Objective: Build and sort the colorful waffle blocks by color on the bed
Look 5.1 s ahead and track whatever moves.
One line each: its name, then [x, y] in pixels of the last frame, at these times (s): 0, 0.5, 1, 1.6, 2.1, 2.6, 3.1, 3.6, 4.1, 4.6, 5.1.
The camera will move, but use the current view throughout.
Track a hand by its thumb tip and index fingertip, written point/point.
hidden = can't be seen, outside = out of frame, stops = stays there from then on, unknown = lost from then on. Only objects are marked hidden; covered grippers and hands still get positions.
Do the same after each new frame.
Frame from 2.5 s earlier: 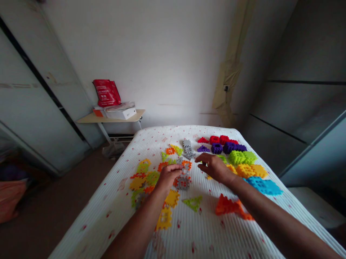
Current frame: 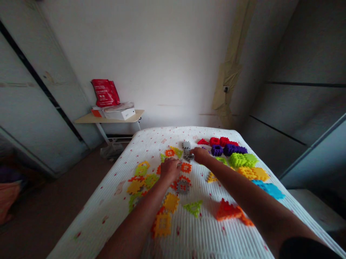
small gray waffle block: [179, 163] [179, 163] [179, 163] [179, 163] [179, 163] [177, 161] [175, 158] [181, 157] [189, 156] stops
left hand: [179, 166]/[183, 164] [184, 166]/[185, 161] [185, 166]/[185, 160] [168, 164]/[171, 159] [180, 166]/[176, 162] [172, 166]/[173, 166] [168, 159]/[171, 158] [175, 158]/[177, 154] [161, 176]/[165, 171] [160, 177]/[164, 172] [158, 177]/[162, 173]
right hand: [196, 156]/[191, 154] [194, 156]/[189, 155] [193, 156]/[189, 155] [197, 153]/[190, 150] [196, 155]/[189, 151] [194, 156]/[188, 154] [184, 160]/[177, 156] [186, 161]/[182, 155] [192, 161]/[190, 154] [190, 161]/[189, 155] [189, 163]/[186, 155]

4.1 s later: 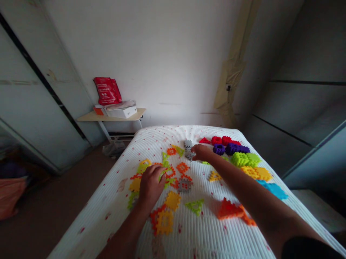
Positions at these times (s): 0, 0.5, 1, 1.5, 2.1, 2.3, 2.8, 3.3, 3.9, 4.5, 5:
gray square waffle block: [184, 184] [184, 184] [184, 184] [182, 185] [187, 174] [185, 173] [185, 175] [184, 162] [188, 146] stops
left hand: [163, 174]/[166, 170] [162, 175]/[165, 171] [160, 175]/[163, 171] [127, 172]/[131, 167] [125, 173]/[127, 169] stops
right hand: [194, 160]/[192, 153] [192, 160]/[191, 154] [190, 162]/[187, 153] [187, 194]/[182, 184] [190, 173]/[183, 174] [193, 170]/[184, 166] [188, 182]/[183, 171] [188, 169]/[182, 156] [192, 152]/[186, 144] [194, 148]/[192, 144] [192, 151]/[192, 146]

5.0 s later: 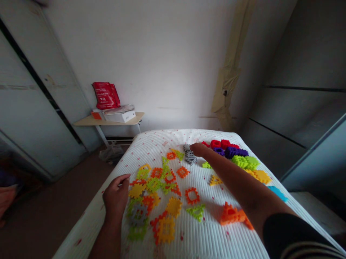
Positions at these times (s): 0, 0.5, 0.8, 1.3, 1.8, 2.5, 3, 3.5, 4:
gray window waffle block: [138, 214] [138, 214] [138, 214] [137, 216] [147, 199] [179, 172] [182, 176] [190, 151] [189, 152]
left hand: [127, 179]/[129, 176] [128, 179]/[128, 176] [125, 180]/[128, 176] [139, 221]/[132, 216] [141, 205]/[140, 205] [175, 176]/[173, 177] [178, 179]/[176, 179] [173, 179]/[172, 179] [172, 179]/[172, 180]

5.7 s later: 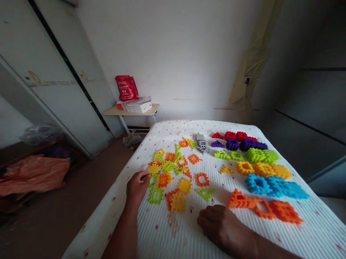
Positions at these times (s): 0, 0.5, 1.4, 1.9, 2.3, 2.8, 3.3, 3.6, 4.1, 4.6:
green triangular waffle block: [206, 194] [206, 194] [206, 194] [192, 176] [196, 175] [199, 179] [224, 150] [221, 153] stops
left hand: [149, 175]/[150, 174] [155, 183]/[156, 182] [198, 192]/[198, 197] [191, 184]/[192, 186] [188, 180]/[188, 179] [192, 181]/[191, 181] [189, 178]/[188, 175] [189, 178]/[188, 178] stops
right hand: [201, 225]/[205, 233] [196, 222]/[199, 227] [206, 231]/[208, 235] [211, 212]/[205, 211] [215, 179]/[209, 178] [209, 183]/[205, 183] [231, 154]/[228, 152] stops

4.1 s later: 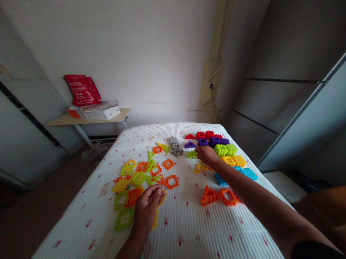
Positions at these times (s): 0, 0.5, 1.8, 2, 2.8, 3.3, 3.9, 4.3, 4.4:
green triangular waffle block: [154, 179] [154, 179] [154, 179] [154, 179] [157, 170] [169, 168] [172, 174] [174, 179] [175, 178]
left hand: [161, 188]/[162, 188] [161, 189]/[162, 189] [151, 186]/[149, 182] [148, 184]/[151, 182] [154, 178]/[159, 173] [166, 169]/[165, 169] [169, 176]/[169, 174] [171, 180]/[171, 176] [169, 179]/[169, 173]
right hand: [199, 155]/[197, 152] [200, 154]/[197, 152] [203, 160]/[201, 155] [202, 161]/[200, 157] [203, 160]/[201, 158] [193, 164]/[189, 164] [182, 172]/[181, 174] [183, 179]/[181, 180] [187, 175]/[185, 176]

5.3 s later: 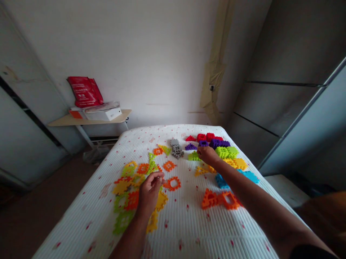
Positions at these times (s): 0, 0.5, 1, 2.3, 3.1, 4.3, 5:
green square waffle block: hidden hidden [155, 187] [159, 180] [161, 183] [224, 149] [222, 151]
left hand: [162, 177]/[162, 176] [162, 177]/[162, 176] [142, 177]/[144, 174] [156, 179]/[153, 179] [158, 183]/[159, 184] [165, 182]/[169, 178] [165, 182]/[168, 179]
right hand: [202, 155]/[199, 156] [201, 155]/[198, 154] [203, 155]/[202, 154] [213, 151]/[213, 153] [182, 176]/[182, 172] [226, 153]/[221, 141] [226, 154]/[219, 143]

